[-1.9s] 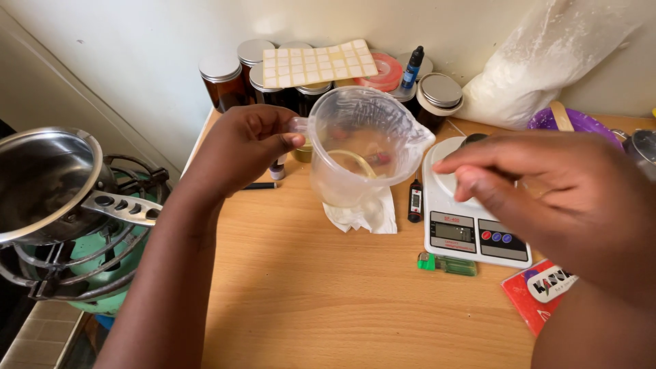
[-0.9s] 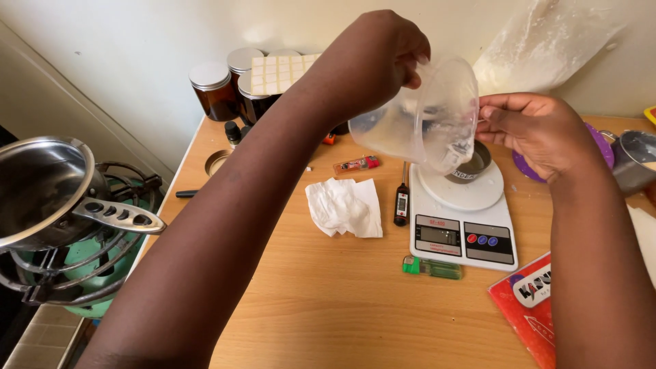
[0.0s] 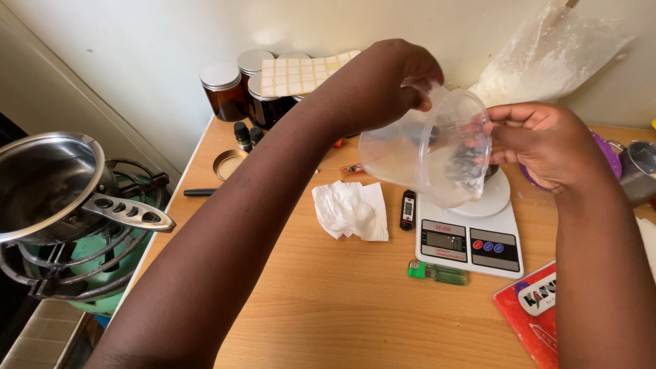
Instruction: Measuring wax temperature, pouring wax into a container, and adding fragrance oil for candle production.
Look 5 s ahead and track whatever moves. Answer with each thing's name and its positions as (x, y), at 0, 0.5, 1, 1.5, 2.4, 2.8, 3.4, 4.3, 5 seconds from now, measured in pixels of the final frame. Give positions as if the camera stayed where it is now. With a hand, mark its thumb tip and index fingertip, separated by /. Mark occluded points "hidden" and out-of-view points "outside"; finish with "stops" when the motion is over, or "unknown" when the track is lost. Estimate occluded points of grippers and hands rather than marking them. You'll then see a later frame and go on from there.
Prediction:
clear plastic measuring jug: (428, 147) (473, 100) (474, 99) (473, 100) (477, 96) (480, 93) (484, 87) (493, 77) (501, 75)
left hand: (421, 100)/(440, 87) (402, 113)/(404, 104) (454, 194)/(437, 157) (476, 188)/(458, 151) (471, 195)/(451, 153) (450, 193)/(434, 160) (430, 192)/(430, 172) (430, 193)/(431, 173) (454, 204)/(453, 145)
right hand: (487, 128)/(478, 119) (522, 103)/(523, 100) (525, 102)/(525, 99) (523, 104)/(525, 100) (526, 104)/(530, 100) (527, 104)/(528, 100) (529, 105)/(529, 100) (535, 102)/(539, 97) (535, 102)/(536, 104)

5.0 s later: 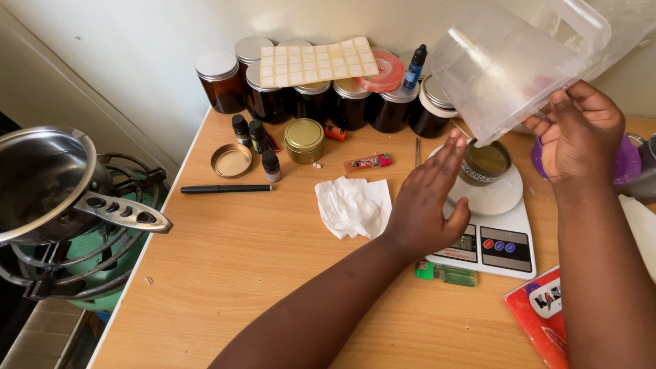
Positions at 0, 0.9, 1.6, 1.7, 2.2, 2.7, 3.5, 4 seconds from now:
clear plastic measuring jug: (515, 64) (520, 63) (522, 63) (522, 63) (531, 62) (539, 65) (540, 67) (529, 62)
left hand: (463, 202)/(464, 140) (449, 213)/(479, 155) (449, 213)/(479, 157) (449, 212)/(480, 157) (453, 214)/(481, 156) (456, 214)/(485, 160) (464, 214)/(486, 161) (467, 217)/(492, 165)
right hand: (550, 93)/(551, 94) (554, 94)/(555, 94) (556, 92)/(557, 92) (556, 93)/(558, 94) (561, 96)/(563, 92) (556, 96)/(568, 82) (555, 97)/(566, 83) (552, 101)/(558, 93)

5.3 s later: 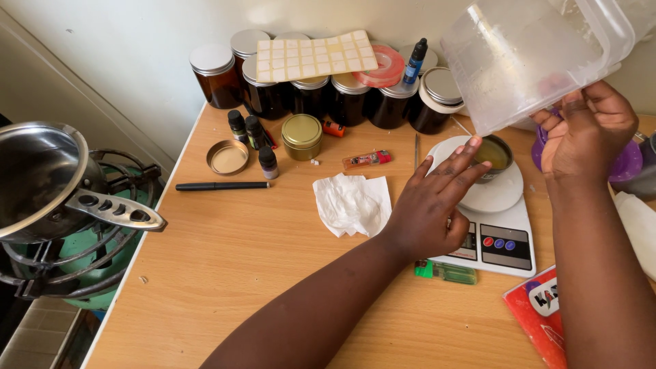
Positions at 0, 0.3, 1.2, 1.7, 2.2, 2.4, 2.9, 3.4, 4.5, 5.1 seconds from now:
clear plastic measuring jug: (531, 53) (536, 53) (540, 54) (540, 54) (539, 54) (539, 54) (536, 54) (535, 54) (534, 55) (505, 62)
left hand: (455, 218)/(488, 164) (455, 219)/(489, 166) (458, 219)/(492, 169) (457, 222)/(491, 169) (456, 221)/(490, 169) (456, 221)/(490, 169) (456, 222)/(489, 168) (455, 223)/(489, 166) (453, 222)/(487, 165) (455, 194)/(461, 149)

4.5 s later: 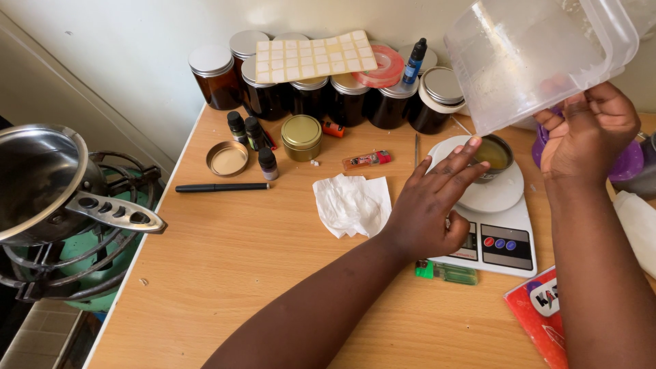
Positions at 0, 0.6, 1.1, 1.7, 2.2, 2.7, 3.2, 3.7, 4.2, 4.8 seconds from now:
clear plastic measuring jug: (533, 53) (504, 61) (516, 62) (520, 54) (517, 58) stops
left hand: (453, 222)/(486, 165) (454, 193)/(459, 148) (366, 236)/(373, 204) (281, 244)/(288, 216) (282, 240)/(292, 220) (279, 239)/(290, 218) stops
right hand: (566, 99)/(572, 94) (559, 80)/(564, 76) (579, 77)/(574, 74) (568, 86)/(576, 80) (562, 91)/(570, 85) stops

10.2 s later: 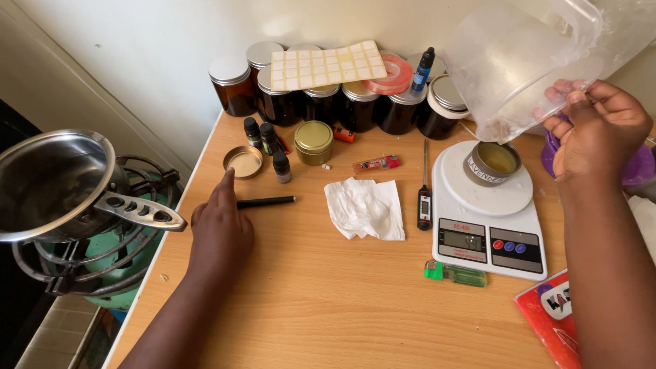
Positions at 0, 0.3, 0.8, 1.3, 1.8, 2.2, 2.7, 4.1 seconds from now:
black pen: (253, 203) (270, 210) (306, 213) (289, 211) stops
left hand: (235, 217)/(231, 171) (270, 225)/(248, 173) (296, 245)/(283, 201) (284, 222)/(271, 197) (276, 215)/(267, 192) (273, 213)/(265, 191) stops

